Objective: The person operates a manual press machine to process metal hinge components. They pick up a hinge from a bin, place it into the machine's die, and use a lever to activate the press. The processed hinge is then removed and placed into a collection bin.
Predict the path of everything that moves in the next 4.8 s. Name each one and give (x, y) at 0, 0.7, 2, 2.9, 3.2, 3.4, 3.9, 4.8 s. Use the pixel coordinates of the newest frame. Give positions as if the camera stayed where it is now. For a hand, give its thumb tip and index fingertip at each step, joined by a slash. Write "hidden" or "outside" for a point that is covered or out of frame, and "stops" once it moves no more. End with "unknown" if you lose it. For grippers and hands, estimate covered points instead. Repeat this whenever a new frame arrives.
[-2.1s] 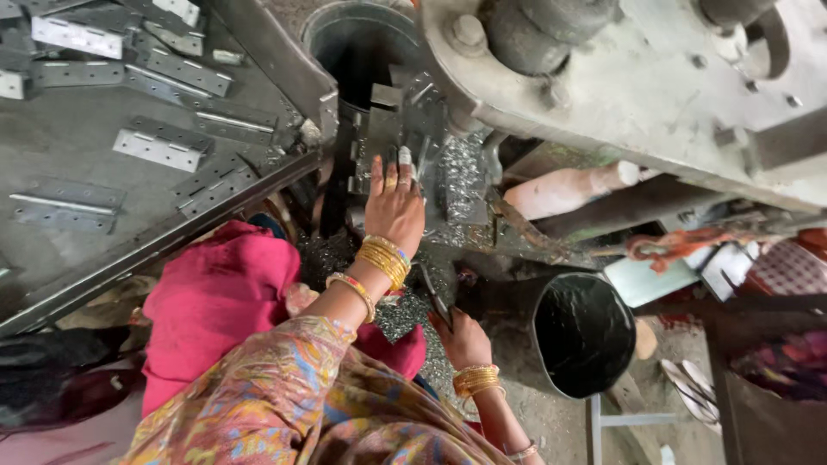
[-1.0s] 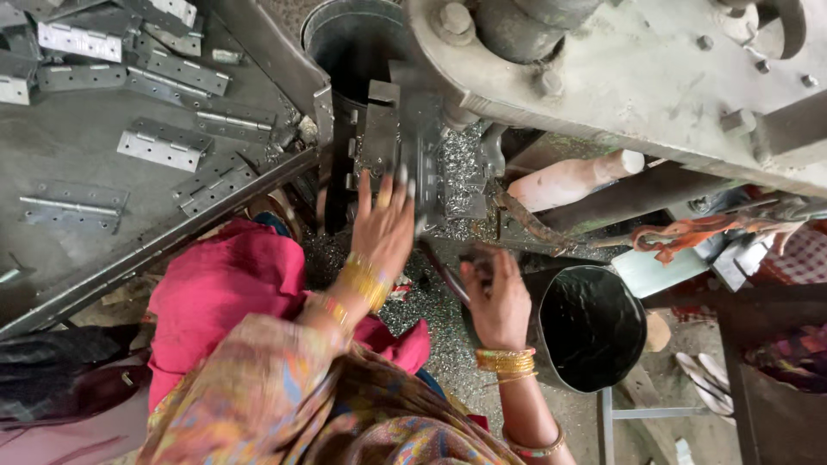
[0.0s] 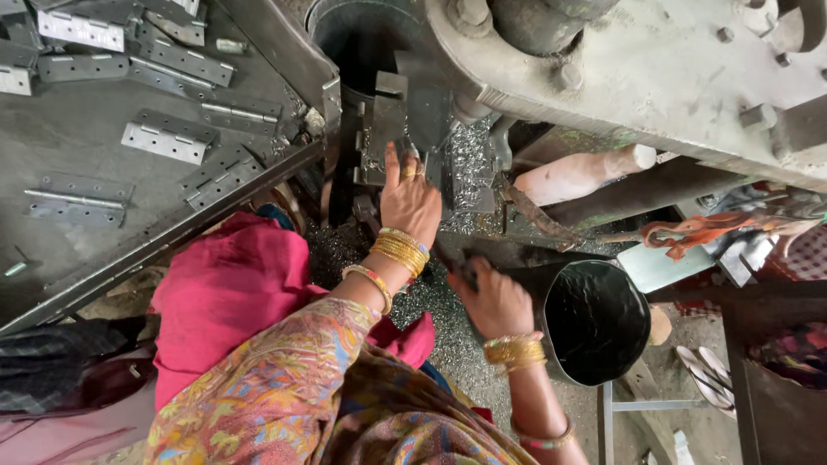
metal press lever handle: (447, 262) (444, 288) (456, 298) (459, 297) (440, 287) (452, 274) (455, 277) (452, 286)
steel hinge: (424, 168) (426, 164) (431, 147) hidden hidden hidden hidden hidden
steel hinge: (220, 178) (220, 178) (220, 178) (248, 158) (416, 178) (428, 183) (440, 176) (429, 161)
left hand: (424, 201)/(417, 197) (435, 200)/(417, 181) (413, 181)/(415, 157) (254, 170)/(247, 154) (425, 233)/(422, 200) (439, 219)/(419, 187) (437, 211)/(423, 193) (417, 192)/(414, 179)
right hand: (451, 292)/(475, 283) (444, 309)/(462, 313) (445, 319)/(463, 324) (447, 312)/(464, 315) (433, 307)/(452, 307) (449, 296)/(474, 293) (462, 296)/(481, 284) (449, 306)/(467, 297)

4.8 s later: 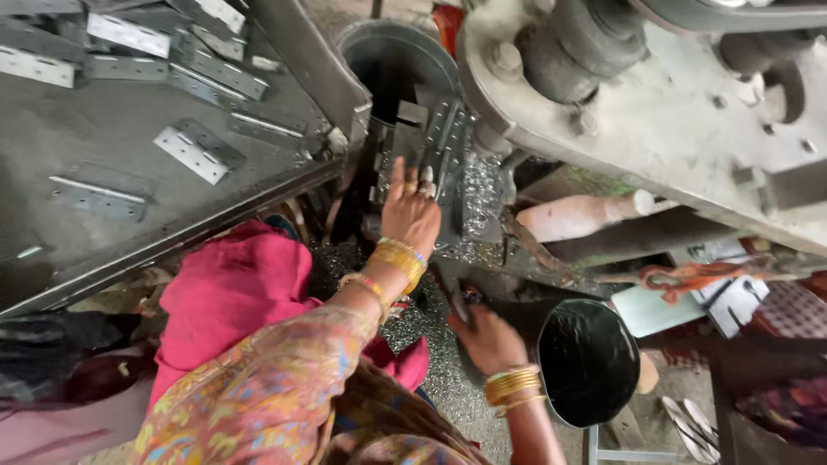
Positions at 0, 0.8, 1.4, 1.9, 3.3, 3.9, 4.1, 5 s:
metal press lever handle: (451, 294) (445, 308) (464, 275) (449, 269) (439, 289) (453, 274) (435, 290) (444, 296)
steel hinge: (441, 171) (440, 149) (447, 163) (431, 182) (432, 179) (441, 156) (436, 165) (442, 157)
left hand: (426, 200)/(423, 187) (435, 182)/(434, 163) (452, 195)/(449, 189) (434, 220)/(416, 203) (428, 204)/(421, 185) (432, 197)/(422, 186) (425, 195)/(424, 186) (428, 188)/(425, 167)
right hand: (447, 314)/(464, 307) (439, 322)/(458, 321) (478, 257)/(492, 252) (456, 281)/(474, 273) (460, 294)/(470, 306) (460, 293)/(468, 313) (458, 296)/(460, 324) (462, 312)/(464, 303)

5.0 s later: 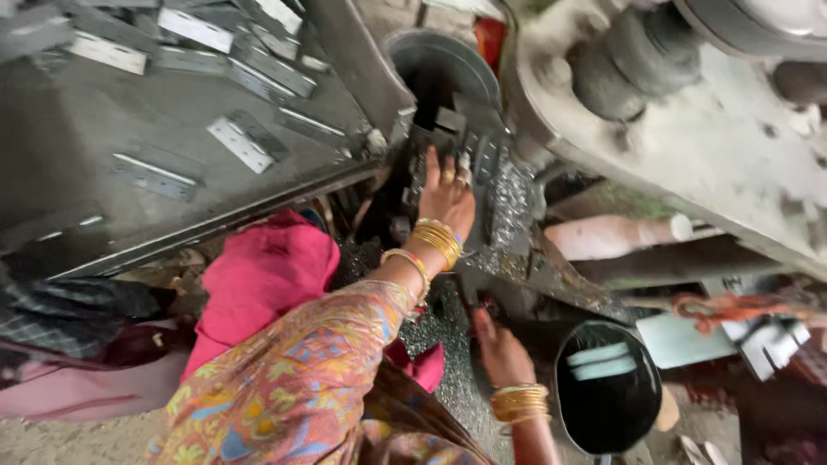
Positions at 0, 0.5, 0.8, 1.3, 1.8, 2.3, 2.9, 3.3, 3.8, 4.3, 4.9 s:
metal press lever handle: (465, 298) (466, 293) (456, 294) (466, 320) (456, 290) (470, 314) (489, 264) (478, 279) (481, 267) (479, 277) (500, 276)
steel hinge: (247, 141) (247, 141) (247, 141) (246, 138) (242, 139) (323, 155) (478, 176) (482, 181) (488, 148) (490, 144) (477, 205)
left hand: (461, 190)/(459, 170) (463, 188)/(460, 172) (467, 184)/(468, 168) (277, 141)/(244, 113) (267, 137)/(225, 104) (313, 164)/(322, 156) (466, 205)/(455, 185) (472, 207)/(461, 185) (462, 190)/(457, 178) (466, 180)/(465, 159) (475, 235)/(480, 220)
right hand: (482, 316)/(484, 308) (484, 308)/(487, 319) (471, 308)/(479, 330) (476, 323)/(488, 334) (474, 310)/(483, 312) (457, 325)/(472, 332) (480, 291)/(502, 295) (477, 304)/(493, 311) (471, 307)/(490, 305) (470, 307)/(486, 309) (498, 270)/(513, 264)

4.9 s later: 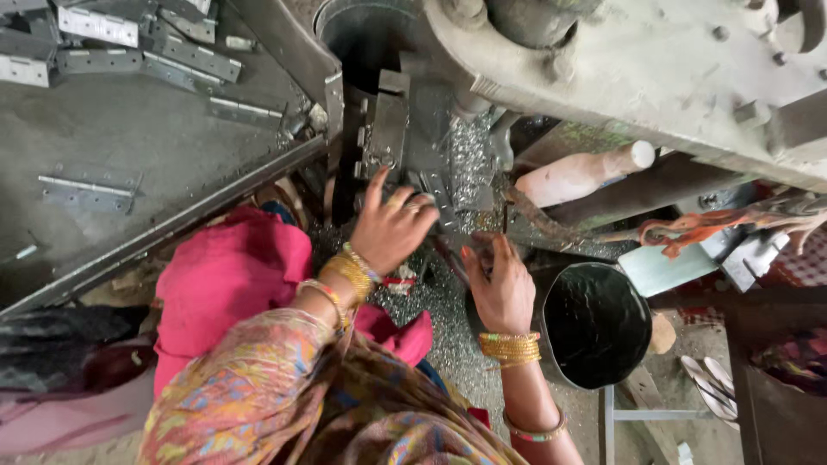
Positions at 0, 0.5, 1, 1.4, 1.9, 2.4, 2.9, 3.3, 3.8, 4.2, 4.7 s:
metal press lever handle: (450, 258) (446, 258) (439, 271) (433, 272) (431, 273) (446, 272) (447, 301) (447, 301) (464, 276) (459, 257) (456, 270)
steel hinge: (424, 189) (432, 187) (429, 163) (422, 158) (426, 147) (434, 126) hidden hidden hidden hidden hidden
steel hinge: (246, 111) (246, 111) (246, 111) (246, 111) (246, 111) (246, 111) (246, 111) (245, 132) (406, 167) (428, 165) (429, 150)
left hand: (440, 217)/(443, 201) (433, 217)/(423, 199) (434, 195)/(417, 179) (419, 196)/(411, 190) (419, 179)/(416, 174) (421, 175)/(417, 165) (342, 157)/(341, 146) (228, 133)/(228, 119) (383, 175)/(381, 170) (431, 201)/(422, 193) (423, 192)/(417, 186)
right hand: (465, 250)/(481, 241) (448, 273)/(472, 262) (452, 285)/(467, 294) (458, 283)/(466, 304) (456, 287)/(462, 303) (464, 285)/(469, 296) (492, 290)/(502, 272) (506, 280)/(516, 248) (507, 252)/(514, 247) (477, 254)/(493, 248) (470, 291)/(478, 295)

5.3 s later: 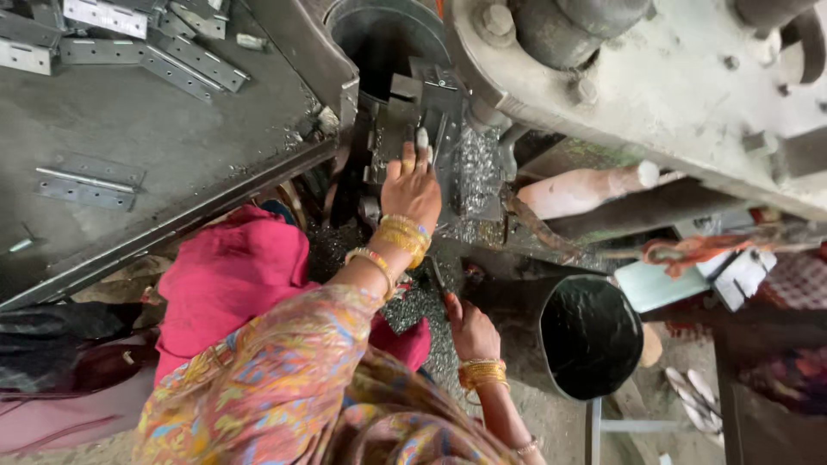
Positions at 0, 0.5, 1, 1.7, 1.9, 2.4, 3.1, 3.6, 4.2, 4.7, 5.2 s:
metal press lever handle: (438, 278) (443, 275) (478, 276) (448, 278) (456, 270) (464, 269) (456, 272) (458, 286) (471, 302) (463, 295) (456, 280)
steel hinge: (438, 139) (445, 118) (474, 163) (441, 160) (443, 166) (444, 145) (449, 142) (446, 135) hidden hidden hidden
steel hinge: (88, 181) (88, 181) (88, 181) (88, 181) (88, 181) (88, 181) (88, 181) (88, 181) (88, 181) (128, 177) (181, 149)
left hand: (434, 174)/(431, 156) (438, 160)/(434, 151) (463, 191)/(464, 179) (443, 192)/(432, 194) (437, 205)/(426, 201) (436, 194)/(428, 186) (434, 184)/(427, 164) (432, 186)/(428, 168) (420, 167)/(422, 153) (107, 184)/(116, 163) (169, 161)/(170, 132)
right hand: (466, 292)/(469, 305) (459, 290)/(464, 298) (517, 250)/(544, 237) (470, 278)/(486, 277) (468, 286)/(476, 283) (470, 295)/(481, 295) (469, 284)/(479, 307) (465, 301)/(471, 295) (480, 299)/(474, 328) (463, 305)/(475, 314) (453, 301)/(476, 300)

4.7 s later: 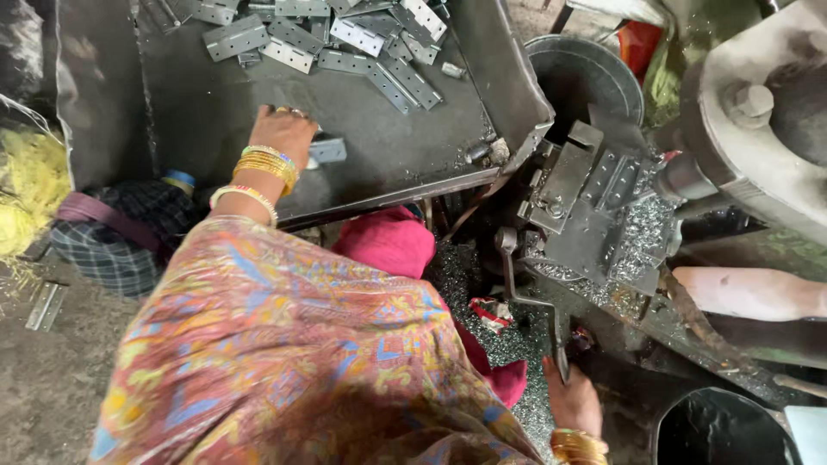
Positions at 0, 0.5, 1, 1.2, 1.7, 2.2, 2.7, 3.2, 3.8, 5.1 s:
metal press lever handle: (560, 346) (561, 329) (558, 326) (563, 337) (559, 332) (561, 332) (575, 323) (570, 327) (559, 330) (582, 315)
steel hinge: (323, 150) (371, 139) (598, 201) (591, 223) (596, 211) (603, 202) (609, 189) (618, 180) (610, 179) (613, 251)
left hand: (301, 150)/(312, 136) (351, 145)/(360, 123) (550, 216)/(541, 188) (573, 264)/(564, 245) (573, 236)/(567, 215) (569, 234)/(567, 218) (571, 230)/(564, 219) (569, 225)/(573, 209) (568, 212)/(575, 199) (582, 254)/(590, 241)
right hand: (555, 356)/(563, 371) (549, 348)/(572, 356) (545, 348)/(567, 348) (553, 350)/(576, 348) (555, 348)/(574, 362) (549, 348)/(571, 357) (552, 346)/(575, 357) (557, 346)/(574, 353) (549, 351)/(571, 360) (569, 318)/(596, 329)

